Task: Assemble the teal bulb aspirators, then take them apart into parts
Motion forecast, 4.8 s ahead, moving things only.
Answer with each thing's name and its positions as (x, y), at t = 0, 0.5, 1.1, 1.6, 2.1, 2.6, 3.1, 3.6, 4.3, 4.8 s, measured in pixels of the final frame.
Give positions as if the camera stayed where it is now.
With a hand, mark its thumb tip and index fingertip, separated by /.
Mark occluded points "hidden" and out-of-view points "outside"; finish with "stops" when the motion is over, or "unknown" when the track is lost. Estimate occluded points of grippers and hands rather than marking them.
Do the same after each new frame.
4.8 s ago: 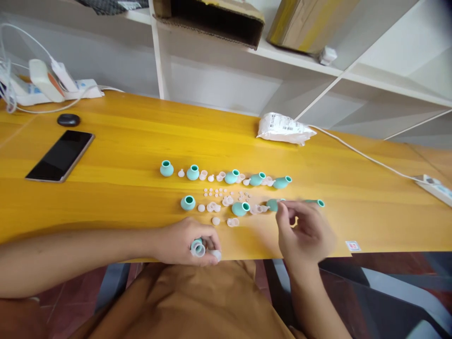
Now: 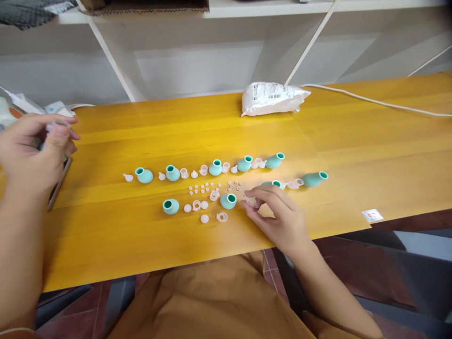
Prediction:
teal bulb: hidden (53, 143) (56, 147) (79, 168) (135, 226) (187, 281) (189, 293) (75, 175) (57, 196) (57, 196)
clear plastic collar cap: hidden (65, 128) (70, 132) (98, 155) (196, 253) (207, 281) (216, 271) (220, 263) (201, 250) (185, 253)
clear plastic collar cap: (250, 201) (261, 193) (254, 198) (249, 196) stops
right hand: (250, 200)/(244, 196) (257, 196)/(259, 187) (254, 203)/(249, 197) (248, 199)/(241, 189) (213, 283)/(214, 257) (198, 297)/(204, 282) (220, 257)/(218, 274) (227, 265)/(221, 264) (199, 257)/(198, 255) (197, 261)/(194, 260)

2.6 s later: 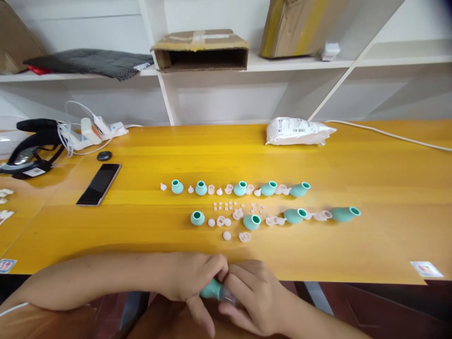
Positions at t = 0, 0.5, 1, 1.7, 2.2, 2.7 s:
teal bulb: (210, 290) (214, 300) (132, 177) (126, 190) stops
clear plastic collar cap: (228, 297) (240, 287) (243, 280) (222, 264) (210, 262) (153, 185)
left hand: outside/(216, 276) (227, 325)/(215, 299) (144, 181)/(143, 177) (183, 258)/(192, 236) (205, 272)/(208, 275) (155, 187)/(152, 185)
right hand: (221, 308)/(225, 297) (246, 271)/(240, 291) (251, 282)/(242, 283) (221, 270)/(218, 269) (219, 274)/(215, 273) (221, 271)/(213, 275)

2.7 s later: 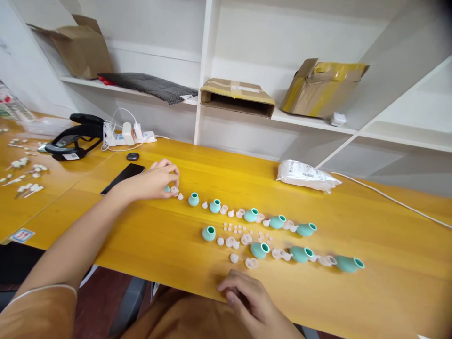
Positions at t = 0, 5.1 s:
left hand: (176, 193)/(173, 191) (244, 193)/(245, 198)

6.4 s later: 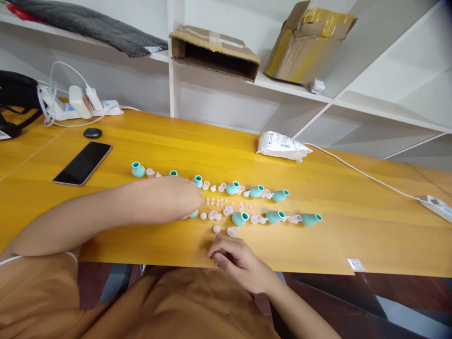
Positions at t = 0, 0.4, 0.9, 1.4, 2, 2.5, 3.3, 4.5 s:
translucent cone nozzle: (203, 216) hidden hidden hidden (230, 183) (252, 185) (266, 212) (251, 212)
teal bulb: (193, 213) (193, 213) (193, 213) (193, 213) (193, 213) (193, 213) (193, 213) (167, 196)
left hand: (184, 203)/(186, 210) (205, 209)/(201, 217) (204, 210)/(204, 218) (203, 205)/(199, 216) (227, 183)/(217, 182) (216, 194)/(212, 196) (203, 209)/(200, 205) (194, 201)/(204, 197)
right hand: (214, 255)/(209, 261) (215, 256)/(210, 262) (213, 260)/(208, 264) (231, 227)/(222, 234) (224, 195)/(227, 183) (244, 193)/(241, 185) (254, 214)/(253, 208) (245, 214)/(242, 207)

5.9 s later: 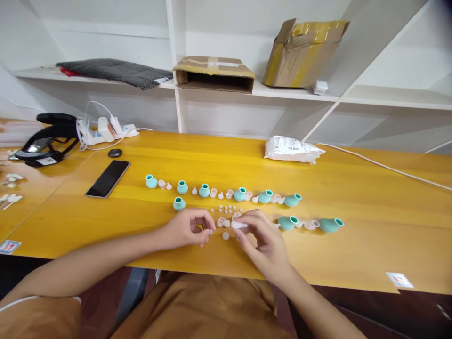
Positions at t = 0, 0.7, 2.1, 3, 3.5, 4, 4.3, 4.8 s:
translucent cone nozzle: (237, 224) (217, 237) (215, 241) (214, 240) (215, 242) (215, 241) (215, 241) (238, 234)
left hand: (213, 236)/(211, 232) (212, 238)/(211, 238) (210, 244)/(211, 243) (209, 241)/(208, 241) (213, 243)/(212, 238) (214, 244)/(213, 240) (214, 244)/(213, 241) (189, 219)/(198, 224)
right hand: (237, 229)/(234, 223) (230, 240)/(224, 245) (226, 244)/(220, 240) (225, 244)/(219, 241) (225, 244)/(219, 241) (226, 244)/(220, 242) (226, 244)/(219, 241) (245, 239)/(241, 235)

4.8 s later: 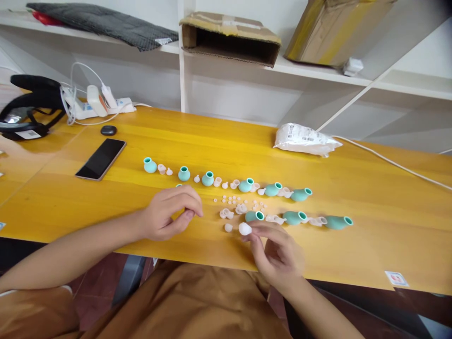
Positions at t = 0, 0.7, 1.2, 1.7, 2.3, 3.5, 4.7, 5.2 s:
translucent cone nozzle: (244, 229) (213, 240) (210, 221) (209, 219) (211, 219) hidden hidden hidden
clear plastic collar cap: (226, 214) (226, 214) (226, 214) (226, 214) (226, 214) (207, 214) (210, 223) (212, 228)
tiny translucent valve: (215, 200) (215, 200) (215, 200) (215, 200) hidden hidden (222, 234) (222, 226)
left hand: (193, 211)/(203, 218) (208, 238)/(214, 240) (203, 220)/(207, 221) (208, 220)/(207, 218) (211, 215)/(216, 211) (207, 218)/(210, 213) (218, 233)/(212, 223) (218, 240)/(213, 228)
right hand: (251, 233)/(249, 231) (225, 245)/(222, 245) (234, 223)/(234, 227) (232, 221)/(231, 224) (228, 223)/(223, 222) (236, 208)/(231, 209) (229, 239)/(220, 240) (227, 230)/(222, 227)

